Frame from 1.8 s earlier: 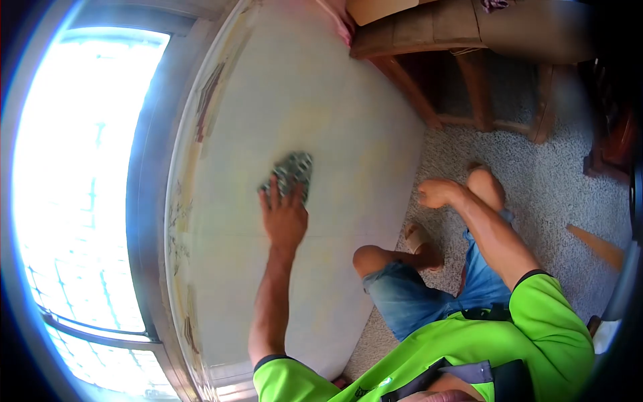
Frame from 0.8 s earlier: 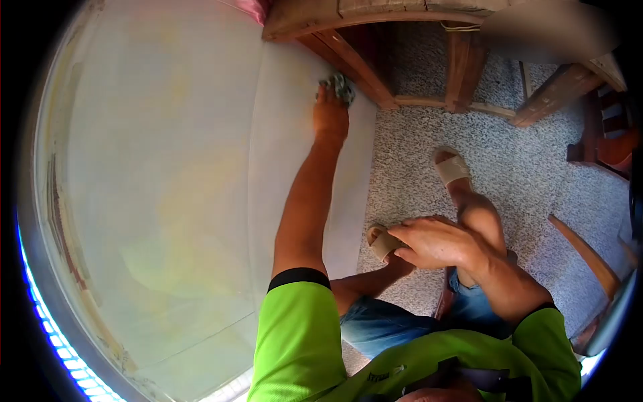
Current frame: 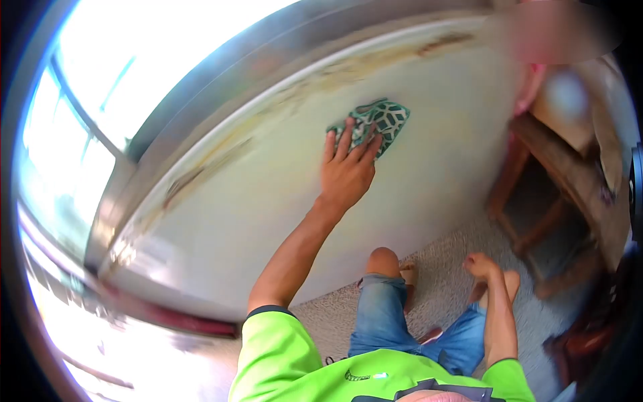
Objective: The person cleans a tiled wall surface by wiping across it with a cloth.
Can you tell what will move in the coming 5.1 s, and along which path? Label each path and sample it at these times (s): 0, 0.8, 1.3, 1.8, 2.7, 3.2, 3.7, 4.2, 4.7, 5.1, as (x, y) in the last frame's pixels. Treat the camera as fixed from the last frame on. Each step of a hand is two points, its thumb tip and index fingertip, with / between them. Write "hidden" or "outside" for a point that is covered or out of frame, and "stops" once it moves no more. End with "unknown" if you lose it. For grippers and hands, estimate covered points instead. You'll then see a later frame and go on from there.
green and white patterned cloth: (372, 125) (217, 286) (180, 278) (229, 300) (256, 293) (177, 256) (152, 249) (166, 281) (150, 282) (174, 236)
left hand: (367, 159)/(377, 137) (215, 274)/(213, 282) (181, 269)/(179, 274) (223, 289)/(222, 293) (243, 284)/(249, 283) (191, 244)/(177, 247) (165, 239)/(151, 239) (163, 268)/(161, 272) (140, 270)/(143, 269) (192, 230)/(174, 228)
right hand: (465, 263)/(468, 262) (265, 150)/(227, 130) (212, 185)/(187, 186) (212, 186)/(190, 184) (439, 226)/(438, 209) (486, 264)/(493, 265) (489, 261)/(493, 261) stops

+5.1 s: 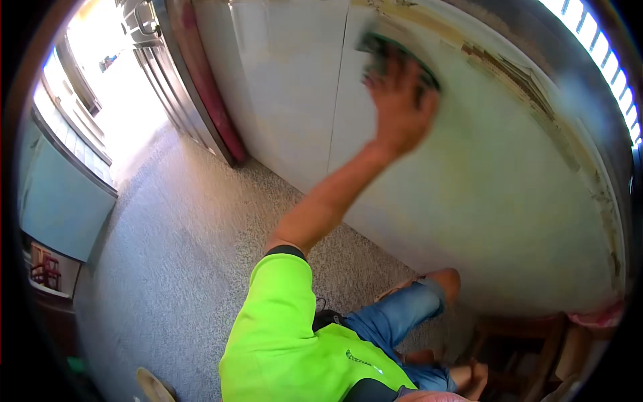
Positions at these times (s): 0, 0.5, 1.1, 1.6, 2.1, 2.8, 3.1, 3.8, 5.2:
green and white patterned cloth: (396, 62) (316, 157) (353, 200) (358, 196) (411, 145) (520, 180) (489, 264) (566, 251) (539, 240)
left hand: (429, 90)/(410, 58) (316, 144)/(320, 145) (343, 184)/(352, 183) (357, 184)/(351, 185) (438, 160)/(418, 135) (523, 211)/(534, 191) (475, 265)/(482, 268) (546, 257)/(559, 260) (515, 250)/(536, 248)
right hand: (470, 357)/(468, 358) (472, 360)/(470, 361) (473, 360)/(467, 367) (474, 357)/(469, 366) (473, 360)/(469, 367) stops

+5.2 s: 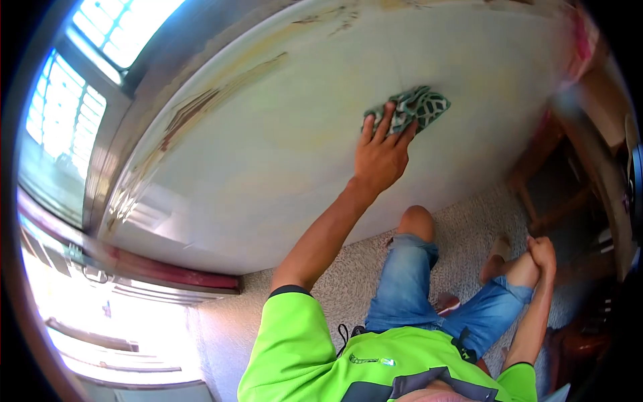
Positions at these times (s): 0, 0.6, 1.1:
green and white patterned cloth: (410, 110) (223, 221) (389, 159)
left hand: (403, 145)/(414, 119) (227, 204)/(216, 216) (402, 181)/(392, 153)
right hand: (530, 235)/(532, 246) (528, 233)/(531, 244) (510, 223)/(512, 211)

